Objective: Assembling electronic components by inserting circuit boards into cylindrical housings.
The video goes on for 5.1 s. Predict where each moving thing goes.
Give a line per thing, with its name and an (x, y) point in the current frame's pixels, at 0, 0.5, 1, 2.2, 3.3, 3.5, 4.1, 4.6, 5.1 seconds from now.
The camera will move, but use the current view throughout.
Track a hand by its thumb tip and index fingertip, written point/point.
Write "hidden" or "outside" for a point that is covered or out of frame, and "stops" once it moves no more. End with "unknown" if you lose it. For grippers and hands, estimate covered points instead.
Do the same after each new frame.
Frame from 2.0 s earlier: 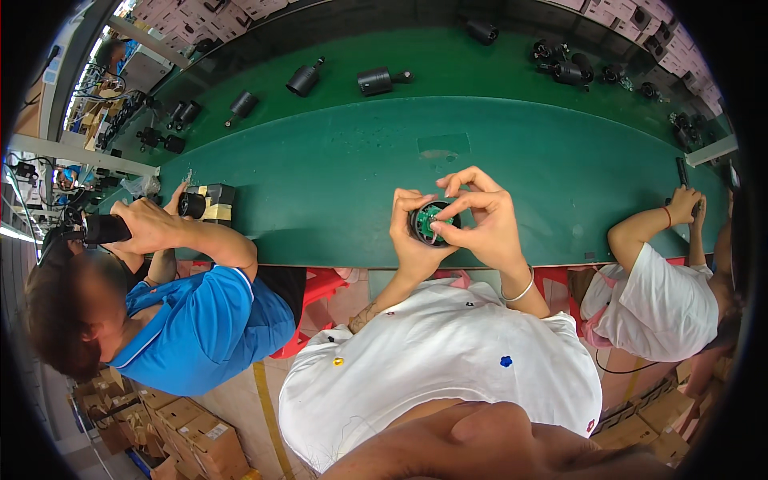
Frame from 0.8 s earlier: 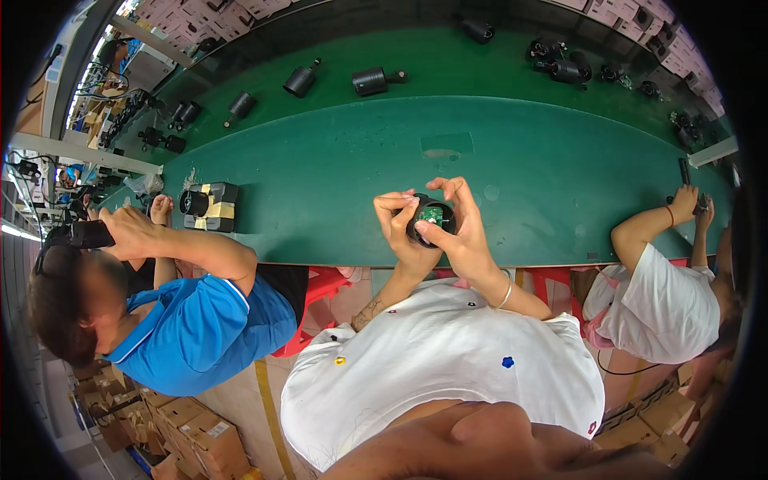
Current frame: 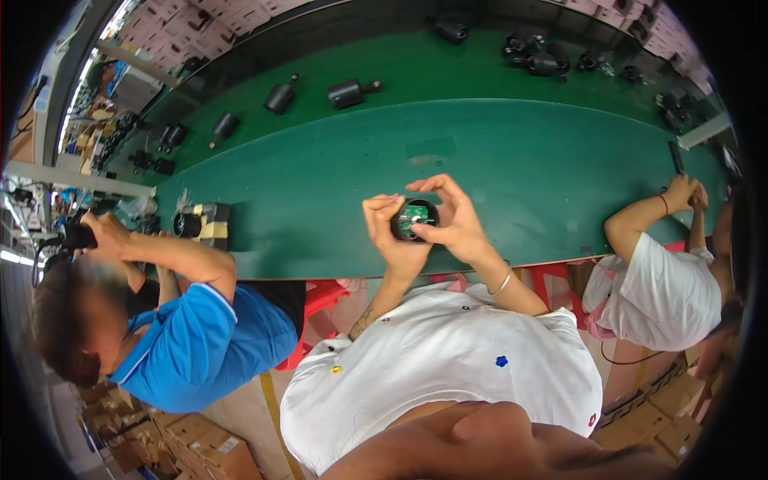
black cylindrical housing with circuit board: (415, 221) (491, 78) (466, 86) stops
black cylindrical housing: (516, 47) (516, 47) (522, 45) (457, 208) (451, 249) (450, 250) (459, 255) (452, 246) (439, 269)
green circuit board with wires: hidden hidden hidden hidden (480, 205) (481, 200) (469, 208) (482, 194) (487, 227)
left hand: (431, 217)/(404, 198) (434, 246)/(423, 229) (431, 245)/(426, 236) (439, 227)/(410, 176) (465, 276)/(471, 223) (462, 279)/(472, 225) (464, 278)/(479, 233) (466, 269)/(471, 223) (410, 294)/(447, 233)
right hand: (415, 231)/(421, 189) (472, 88)/(476, 73) (511, 48)/(532, 39) (464, 214)/(435, 165) (483, 195)/(480, 189) (484, 200)/(485, 191) (480, 202)/(479, 198) (486, 192)/(488, 184) (495, 216)/(497, 205)

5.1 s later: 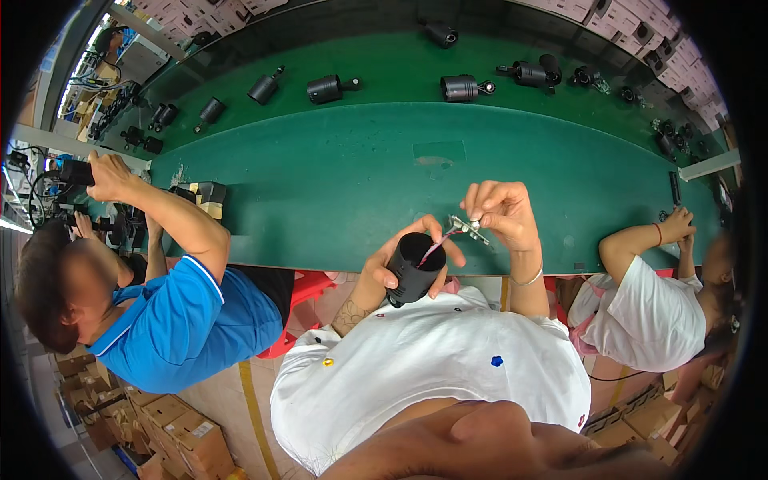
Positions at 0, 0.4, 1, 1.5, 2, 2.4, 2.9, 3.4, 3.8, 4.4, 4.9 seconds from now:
black cylindrical housing: (415, 266) (441, 260) (445, 245) (447, 252) (449, 243) (449, 244) (441, 240) (438, 243) (440, 243) (439, 239) (435, 236)
green circuit board with wires: (470, 229) (465, 220) (474, 203) (463, 214) (466, 226) (465, 231) (446, 233) (436, 240) (436, 241) (438, 235) (433, 233)
left hand: (386, 289)/(429, 231) (451, 284)/(460, 243) (457, 277)/(443, 210) (453, 291)/(455, 207) (454, 279)/(457, 225) (462, 272)/(460, 222) (461, 255)/(453, 222) (456, 253)/(450, 225) (455, 257)/(452, 228) (453, 248)/(450, 224) (452, 249)/(449, 219)
right hand: (480, 219)/(483, 208) (466, 213)/(464, 200) (473, 205)/(479, 194) (467, 221)/(473, 213) (469, 234)/(475, 227) (468, 240)/(473, 235) (452, 243)/(450, 245) (446, 251)/(439, 253) (453, 246)/(443, 251) (446, 241)/(439, 241) (441, 237)/(439, 235)

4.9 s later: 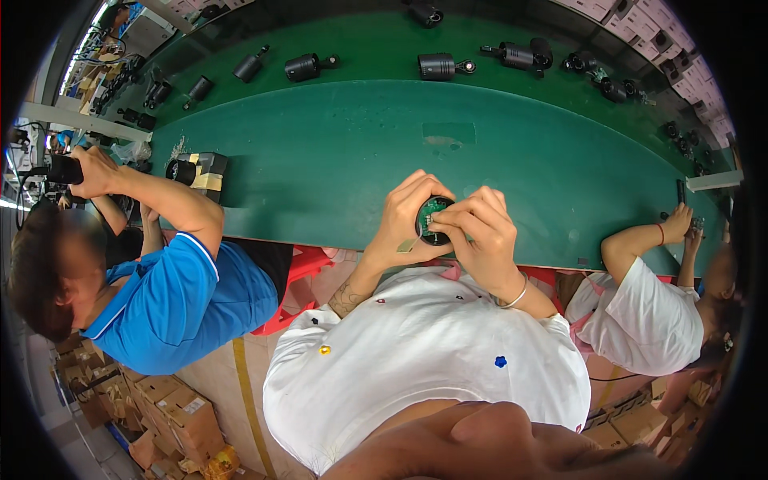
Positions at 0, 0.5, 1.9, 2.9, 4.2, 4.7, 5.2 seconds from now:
black cylindrical housing: (436, 221) (432, 225) (432, 212) (425, 210) (441, 220) (449, 234) (447, 234)
green circuit board with wires: (433, 217) (428, 222) (428, 211) (423, 209) (437, 219) (445, 230) (442, 229)
left hand: (452, 235)/(450, 204) (451, 233)/(424, 165) (453, 225)/(434, 168) (451, 212)/(418, 176) (465, 238)/(431, 174) (467, 255)/(451, 186) (464, 254)/(449, 188)
right hand: (441, 223)/(439, 220) (428, 235)/(418, 193) (428, 256)/(434, 220) (426, 229)/(420, 171) (446, 235)/(437, 184) (444, 251)/(419, 198) (438, 250)/(415, 196)

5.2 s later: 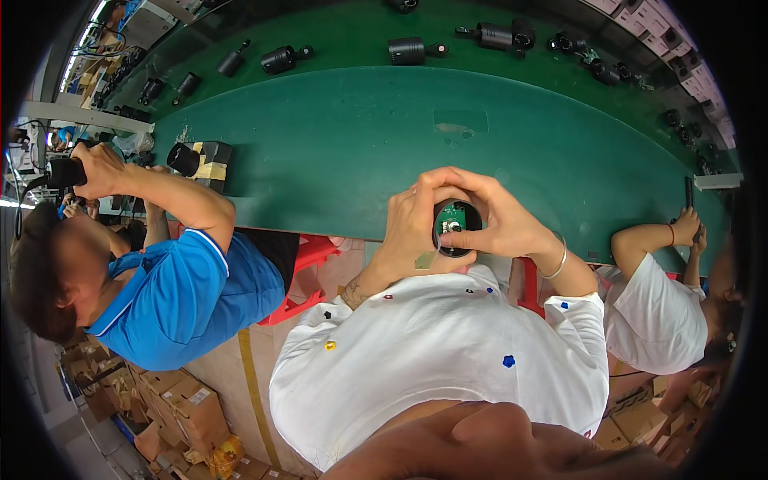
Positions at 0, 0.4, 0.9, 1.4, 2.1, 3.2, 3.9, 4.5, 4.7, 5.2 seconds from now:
black cylindrical housing: (456, 228) (452, 230) (451, 239) (455, 235) (457, 220) (460, 227) (465, 214) (463, 209) (460, 208) (448, 202)
green circuit board with wires: (451, 223) (447, 227) (448, 237) (453, 229) (452, 217) (455, 224) (460, 214) (460, 207) (460, 204) (447, 196)
left hand: (473, 249)/(459, 180) (469, 235)/(445, 173) (476, 240)/(442, 190) (482, 232)/(440, 181) (481, 230)/(437, 164) (478, 238)/(449, 171) (488, 231)/(455, 163) (490, 230)/(458, 165) (483, 222)/(464, 169) (471, 202)/(447, 173)
right hand: (447, 245)/(423, 188) (459, 231)/(429, 179) (450, 263)/(430, 188) (444, 251)/(431, 207) (449, 239)/(432, 191) (457, 231)/(439, 199) (473, 231)/(472, 192) (478, 217)/(489, 206) (470, 219)/(478, 207) (440, 208)/(444, 200)

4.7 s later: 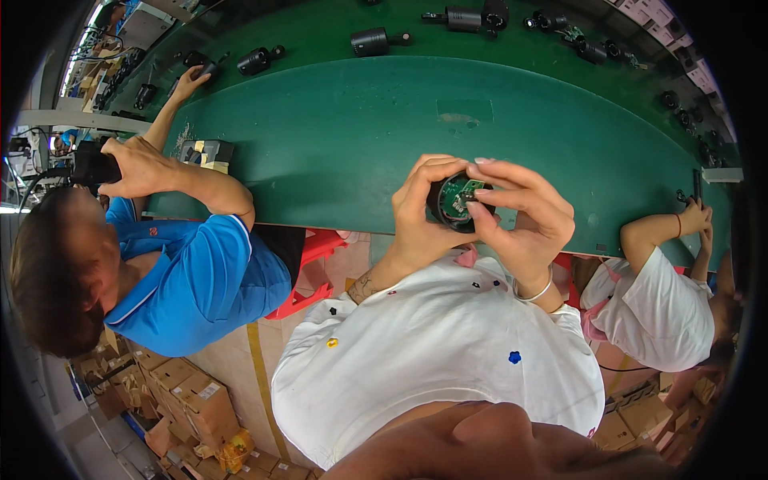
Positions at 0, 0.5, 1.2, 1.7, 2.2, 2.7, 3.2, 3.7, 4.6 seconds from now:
black cylindrical housing: (461, 202) (448, 195) (441, 189) (446, 195) (445, 196) (430, 188) (431, 196) (444, 200) (461, 207)
green circuit board with wires: (460, 198) (447, 190) (443, 184) (449, 193) (448, 191) (430, 186) (427, 193) (443, 197) (459, 203)
left hand: (486, 216)/(464, 162) (473, 195)/(447, 166) (466, 183)/(435, 170) (472, 193)/(441, 179) (470, 189)/(446, 177) (459, 186)/(426, 164) (457, 195)/(426, 169) (473, 198)/(439, 170) (483, 202)/(455, 182)
right hand: (471, 213)/(478, 200) (441, 201)/(444, 193) (429, 209)/(427, 197) (436, 211)/(446, 186) (430, 212)/(449, 154) (427, 213)/(441, 140) (437, 205)/(465, 152) (442, 221)/(433, 167) (448, 224)/(445, 171)

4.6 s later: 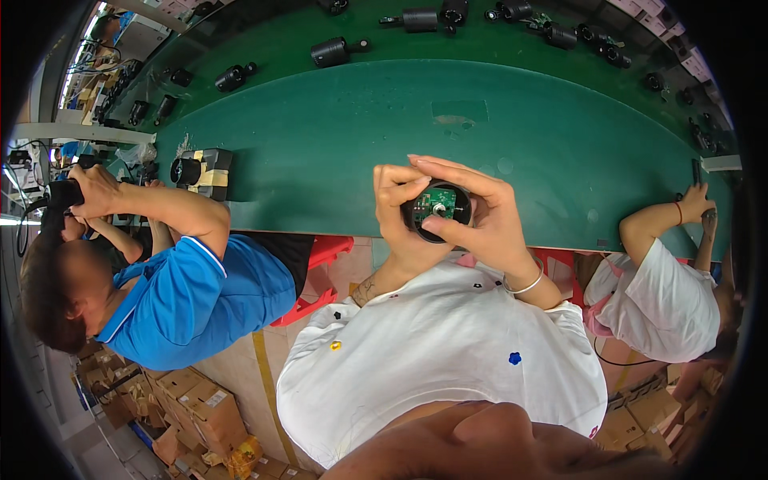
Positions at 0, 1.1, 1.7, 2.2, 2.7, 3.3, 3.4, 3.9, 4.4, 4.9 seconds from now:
black cylindrical housing: (438, 210) (460, 250) (457, 249) (448, 237) (443, 231) (437, 213) (446, 216) (463, 229) (465, 237) (473, 239)
green circuit board with wires: (436, 205) (458, 243) (454, 243) (446, 233) (440, 223) (433, 210) (442, 213) (463, 226) (465, 232) (472, 233)
left hand: (465, 203)/(428, 182) (472, 270)/(486, 233) (480, 263)/(478, 228) (491, 246)/(439, 213) (456, 214)/(404, 229) (482, 215)/(413, 188) (488, 236)/(425, 175) (486, 248)/(485, 199) (485, 252)/(489, 207) (491, 242)/(487, 208)
right hand: (426, 229)/(417, 171) (457, 265)/(415, 190) (453, 267)/(416, 180) (450, 263)/(420, 178) (429, 245)/(415, 187) (443, 238)/(422, 170) (462, 237)/(438, 169) (474, 242)/(450, 161) (464, 250)/(425, 176) (464, 256)/(436, 182)

